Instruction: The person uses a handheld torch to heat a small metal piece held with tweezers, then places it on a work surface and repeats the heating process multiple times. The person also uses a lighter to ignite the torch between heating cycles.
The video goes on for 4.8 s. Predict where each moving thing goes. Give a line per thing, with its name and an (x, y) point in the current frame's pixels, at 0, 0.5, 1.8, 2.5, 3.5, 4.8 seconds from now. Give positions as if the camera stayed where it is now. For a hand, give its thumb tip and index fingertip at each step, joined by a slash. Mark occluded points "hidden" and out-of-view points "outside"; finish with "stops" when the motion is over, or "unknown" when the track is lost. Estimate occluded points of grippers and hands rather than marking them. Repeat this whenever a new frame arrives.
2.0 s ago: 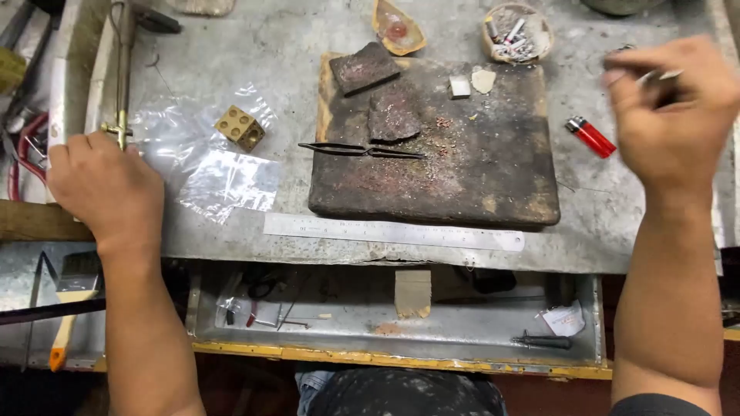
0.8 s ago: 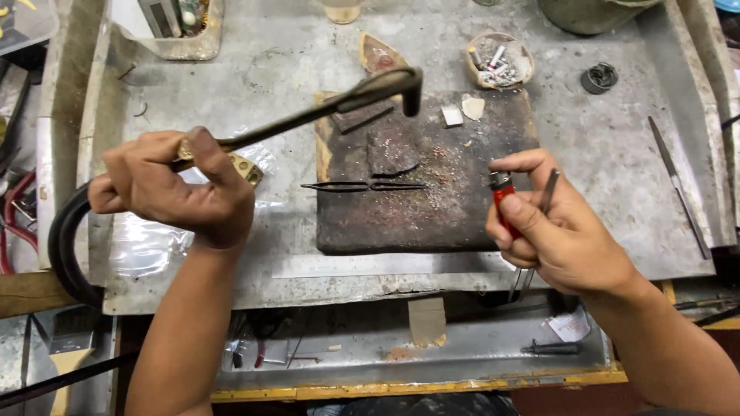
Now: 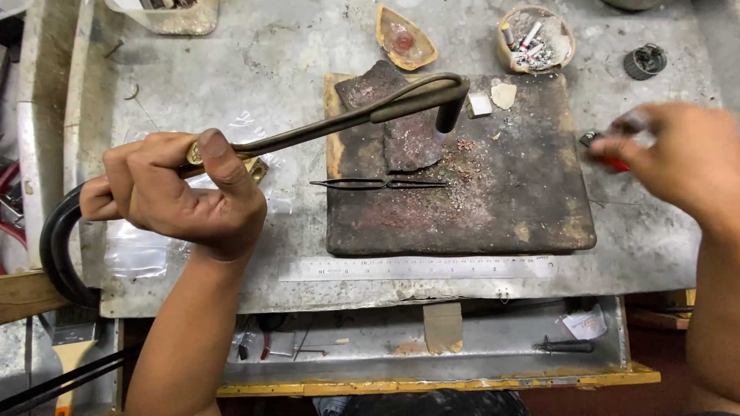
brass gas torch with black hose: (283, 140) (288, 129) (291, 137) (309, 157) (309, 145) (309, 137)
long silver tweezers: (630, 125) (554, 133) (544, 98) (533, 100) (523, 105) (528, 102)
left hand: (205, 137)/(208, 157) (205, 124)/(208, 146) (223, 124)/(214, 145) (242, 149)/(229, 146) (232, 135)/(226, 150) (232, 129)/(223, 139)
right hand: (585, 145)/(617, 138) (537, 157)/(554, 129) (514, 111)/(533, 98) (519, 113)/(532, 95) (513, 113)/(528, 97) (522, 102)/(543, 90)

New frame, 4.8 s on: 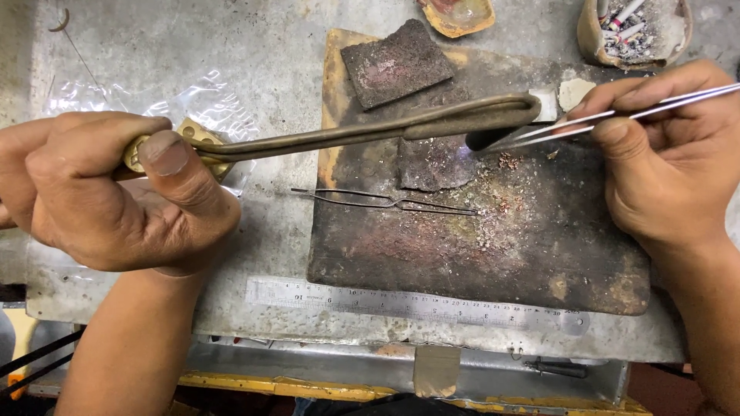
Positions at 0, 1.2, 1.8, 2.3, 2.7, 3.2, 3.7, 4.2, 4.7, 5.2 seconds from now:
brass gas torch with black hose: (289, 143) (293, 139) (294, 141) (292, 149) (293, 147) (293, 147) (295, 144) (295, 144) (292, 146) (305, 196)
long silver tweezers: (613, 118) (600, 117) (604, 115) (608, 112) (608, 113) (607, 114) (609, 114) (610, 114) (610, 113) (635, 149)
left hand: (153, 136)/(152, 137) (160, 144)/(155, 128) (164, 142)/(159, 125) (173, 150)/(164, 133) (174, 150)/(167, 130) (171, 153)/(163, 133) (173, 154)/(159, 128) (175, 151)/(163, 125) (175, 152)/(162, 131) (184, 186)/(170, 161)
right hand: (606, 118)/(640, 104) (594, 116)/(632, 101) (596, 119)/(628, 103) (601, 112)/(636, 96) (598, 117)/(633, 98) (591, 115)/(630, 99) (595, 121)/(628, 101) (586, 112)/(626, 102) (588, 112)/(626, 102) (615, 165)/(640, 136)

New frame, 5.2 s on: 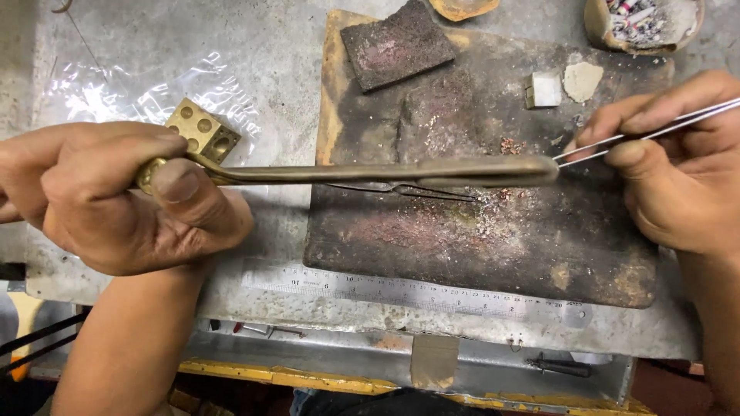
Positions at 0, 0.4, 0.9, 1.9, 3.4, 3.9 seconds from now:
brass gas torch with black hose: (301, 174) (318, 197) (317, 188) (319, 189) (327, 201) (327, 199)
long silver tweezers: (642, 134) (631, 137) (633, 132) (624, 142) stops
left hand: (176, 158)/(165, 135) (204, 198)/(185, 165) (205, 178)/(188, 167) (198, 182)/(203, 163) (211, 206)/(192, 161) (209, 204)/(189, 161)
right hand: (620, 150)/(647, 120) (609, 149)/(636, 122) (600, 143)/(632, 119) (604, 155)/(628, 126) stops

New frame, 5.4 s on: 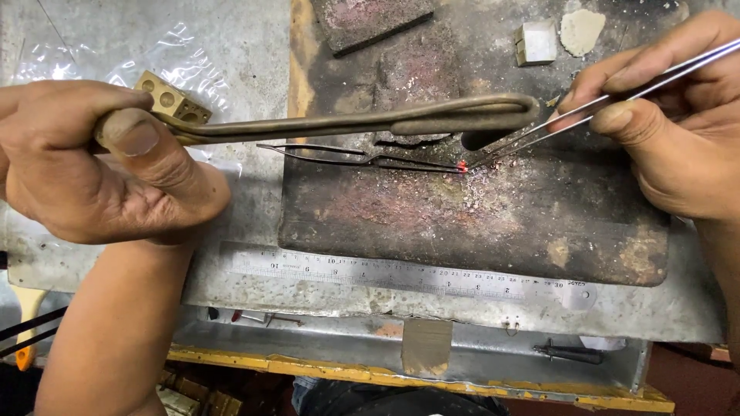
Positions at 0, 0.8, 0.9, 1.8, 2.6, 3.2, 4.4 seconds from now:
brass gas torch with black hose: (277, 128) (285, 159) (285, 157) (286, 155) (279, 148) (281, 149) outside
long silver tweezers: (613, 104) (620, 98) (620, 98) (623, 98) (628, 95) (627, 97) (598, 70)
left hand: (132, 123)/(133, 99) (137, 150)/(137, 123) (137, 150)/(137, 119) (143, 154)/(136, 122) (133, 136)/(136, 119) (136, 137)/(135, 117) outside
right hand: (604, 108)/(634, 72) (605, 108)/(632, 74) (604, 108)/(633, 73) (606, 110)/(633, 76) (610, 110)/(640, 75) (610, 112)/(637, 75) (617, 62)/(632, 34)

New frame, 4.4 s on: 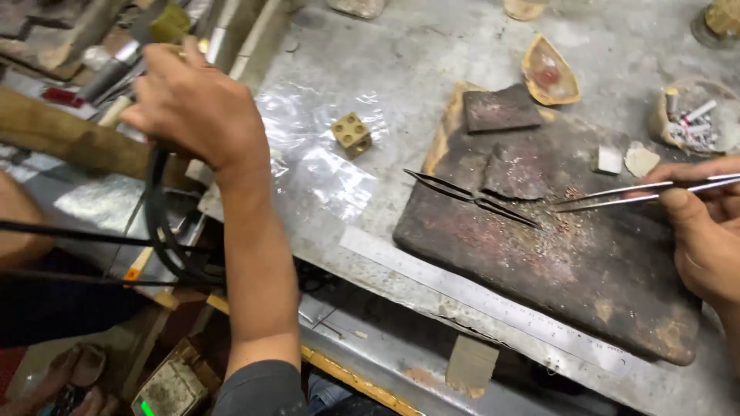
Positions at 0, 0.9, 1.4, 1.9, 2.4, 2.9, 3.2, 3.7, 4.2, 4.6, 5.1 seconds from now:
brass gas torch with black hose: (210, 40) (285, 90) stops
long silver tweezers: (653, 192) (681, 198) (710, 194) (737, 193) (728, 198) (727, 202) (736, 206) (697, 222) (698, 221) (698, 219) (686, 213)
tiny metal piece: (540, 226) (541, 226) (563, 225) hidden hidden hidden hidden hidden hidden hidden hidden
left hand: (184, 45)/(180, 64) (449, 201)/(446, 177) (449, 192)/(444, 181) (449, 194)/(446, 181) (452, 191)/(447, 180) (450, 191)/(443, 180) (451, 190)/(443, 180) (450, 191)/(442, 179) (451, 190)/(442, 179) (452, 191)/(445, 179) (457, 188)/(444, 184)
right hand: (668, 189)/(682, 175) (642, 209)/(661, 196) (673, 203)/(695, 188) (693, 203)/(714, 187) (683, 208)/(710, 190) (693, 209)/(716, 192) (701, 217)/(721, 201) (657, 237)/(678, 222) (653, 235)/(673, 220) (656, 231)/(679, 219) (652, 216)/(685, 204)

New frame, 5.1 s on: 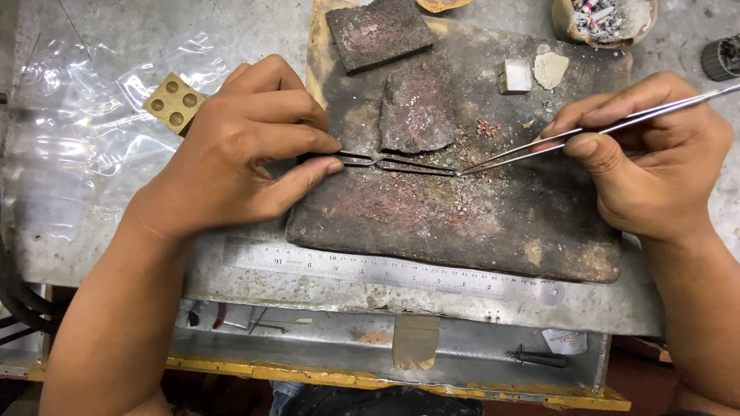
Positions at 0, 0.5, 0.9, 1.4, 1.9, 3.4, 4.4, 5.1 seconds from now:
brass gas torch with black hose: outside outside outside outside outside outside outside (40, 1)
red disposable lighter: hidden hidden hidden hidden hidden hidden (696, 223) (613, 260)
long silver tweezers: (604, 129) (601, 129) (604, 125) (599, 127) (601, 128) (632, 108) outside (643, 322)
left hand: (348, 159)/(330, 158) (348, 160)/(332, 156) (349, 158)/(328, 157) (348, 157)/(332, 159) (347, 159)/(328, 158) (345, 161)/(330, 158) outside outside
right hand: (570, 139)/(601, 117) (569, 139)/(600, 117) (578, 135)/(607, 113) (574, 140)/(602, 115) (567, 139)/(600, 117) (595, 122)/(619, 100) (720, 199)/(727, 183) (638, 265)/(570, 220)

